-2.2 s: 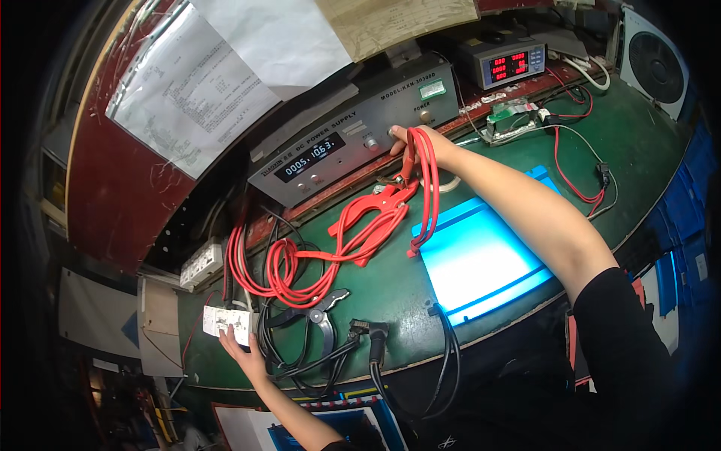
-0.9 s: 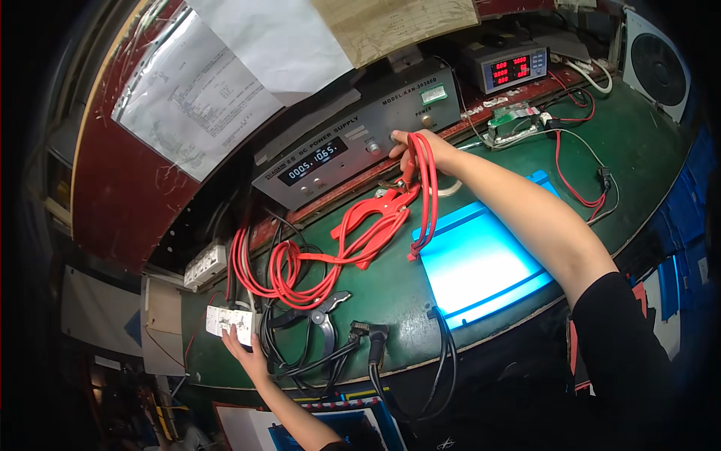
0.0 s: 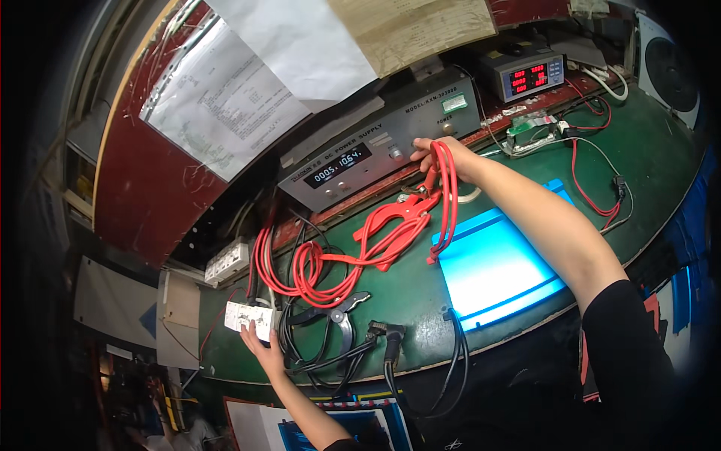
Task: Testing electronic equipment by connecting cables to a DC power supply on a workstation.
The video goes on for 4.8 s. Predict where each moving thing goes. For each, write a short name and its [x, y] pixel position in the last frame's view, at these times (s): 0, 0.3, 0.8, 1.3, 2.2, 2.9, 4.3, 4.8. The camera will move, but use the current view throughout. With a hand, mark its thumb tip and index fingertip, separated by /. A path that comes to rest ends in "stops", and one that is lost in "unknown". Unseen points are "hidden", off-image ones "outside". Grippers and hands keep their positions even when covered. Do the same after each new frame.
left hand: [272, 333]/[251, 322] [272, 333]/[251, 322] [270, 332]/[250, 328] [262, 334]/[248, 328] [259, 334]/[251, 330] [259, 337]/[249, 329] [259, 335]/[261, 333] [260, 335]/[261, 332]

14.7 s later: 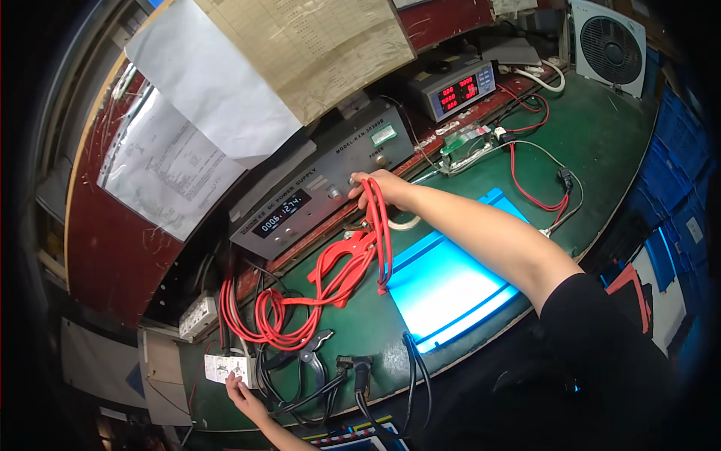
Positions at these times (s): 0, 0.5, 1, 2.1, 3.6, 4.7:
left hand: [240, 384]/[240, 380] [241, 385]/[241, 380] [243, 383]/[243, 378] [250, 384]/[244, 379] [245, 385]/[243, 379] [238, 371]/[228, 359]
right hand: [353, 174]/[353, 196] [353, 176]/[354, 196] [358, 172]/[356, 190] [367, 159]/[366, 181] [358, 170]/[357, 194] [513, 121]/[513, 135]

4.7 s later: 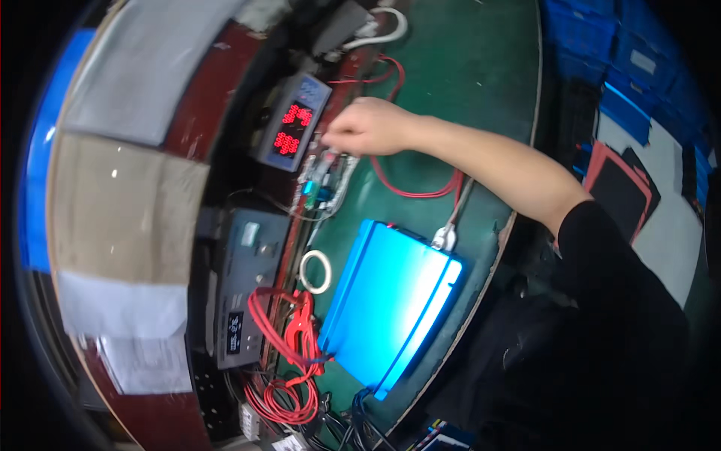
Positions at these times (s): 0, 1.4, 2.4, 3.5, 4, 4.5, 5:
left hand: [299, 450]/[288, 446] [273, 430]/[267, 425] outside outside stops
right hand: [326, 143]/[343, 151] [360, 258]/[384, 236] [363, 257]/[413, 226] [372, 236]/[408, 214] [374, 238]/[408, 214] [376, 238]/[413, 211] [372, 241]/[405, 215]

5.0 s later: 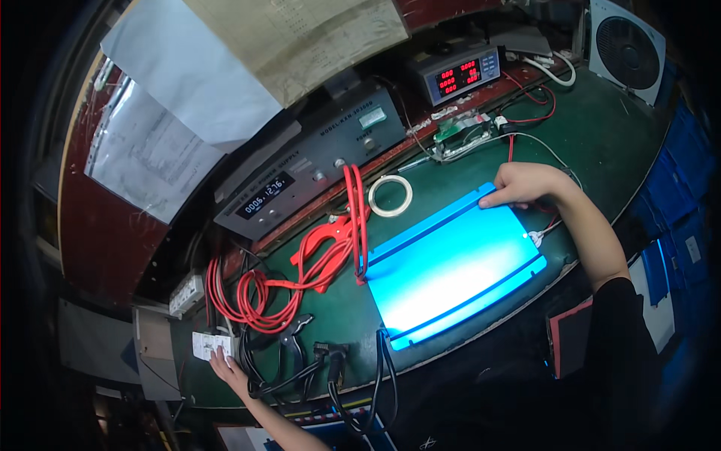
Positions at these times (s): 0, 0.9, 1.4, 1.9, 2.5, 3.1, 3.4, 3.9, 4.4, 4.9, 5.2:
right hand: [483, 206]/[516, 208] [484, 205]/[517, 210] [485, 199]/[523, 211] [484, 201]/[524, 214] [485, 200]/[522, 211] [486, 203]/[519, 210] [479, 205]/[513, 210] [470, 179]/[503, 207] [464, 179]/[477, 201] [468, 198]/[491, 215] [465, 206]/[483, 213]

